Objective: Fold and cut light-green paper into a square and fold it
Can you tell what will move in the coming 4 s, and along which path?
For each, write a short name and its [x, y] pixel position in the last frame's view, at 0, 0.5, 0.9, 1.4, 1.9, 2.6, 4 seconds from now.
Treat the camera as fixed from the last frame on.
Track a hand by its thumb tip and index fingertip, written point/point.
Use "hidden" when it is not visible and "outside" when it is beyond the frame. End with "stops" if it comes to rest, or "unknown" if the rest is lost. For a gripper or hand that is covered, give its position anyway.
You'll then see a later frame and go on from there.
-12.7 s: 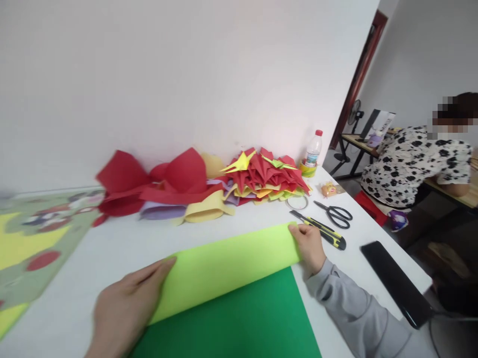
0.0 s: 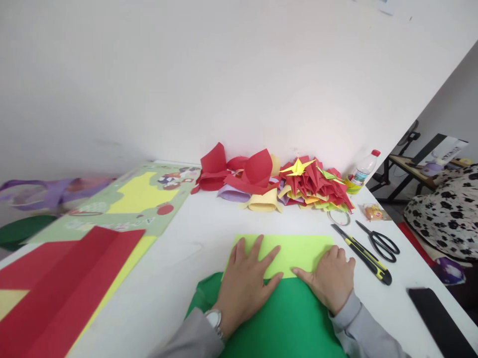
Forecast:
left hand: [277, 272]/[278, 247] [277, 272]/[278, 245] [276, 271]/[277, 247] [277, 271]/[277, 246] [278, 272]/[278, 246] [267, 270]/[274, 248] [283, 312]/[289, 274]
right hand: [293, 266]/[327, 260] [296, 267]/[327, 257] [331, 264]/[333, 249] [339, 266]/[327, 245] [287, 314]/[283, 274] [292, 290]/[286, 271] [289, 295]/[283, 277]

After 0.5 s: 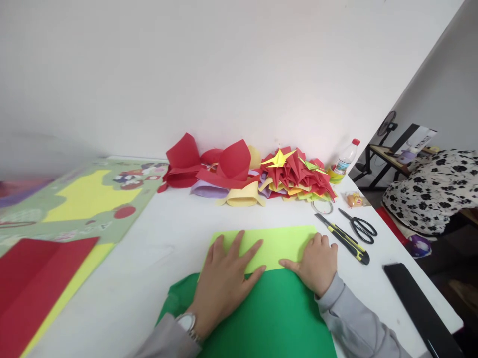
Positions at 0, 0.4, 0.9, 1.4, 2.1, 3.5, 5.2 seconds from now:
light-green paper sheet: [267, 248] [268, 248] [269, 249] [267, 247] [268, 248] [268, 247] [266, 235]
left hand: [260, 266]/[260, 239] [259, 265]/[260, 241] [259, 265]/[259, 240] [261, 266]/[261, 240] [249, 265]/[256, 242] [266, 304]/[272, 266] [212, 249]/[189, 214]
right hand: [280, 259]/[310, 246] [314, 252]/[316, 237] [322, 253]/[310, 234] [270, 305]/[265, 267] [275, 282]/[268, 264] [272, 286]/[266, 270] [314, 236]/[305, 234]

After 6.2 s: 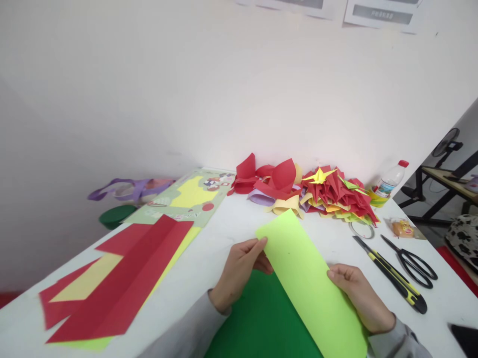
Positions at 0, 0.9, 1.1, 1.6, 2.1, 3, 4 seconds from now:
light-green paper sheet: [310, 283] [321, 271] [288, 277] [294, 267] [302, 284] [307, 255] [298, 259]
left hand: [272, 237]/[264, 259] [262, 230]/[262, 236] [254, 229]/[279, 240] [274, 251]/[275, 231] [274, 251]/[274, 238] [270, 237]/[267, 246] [293, 278]/[299, 270]
right hand: [327, 271]/[324, 284] [348, 274]/[339, 265] [353, 292]/[337, 277] [330, 288]/[323, 272] [351, 252]/[351, 255] [360, 244]/[359, 247] [324, 279]/[323, 269]

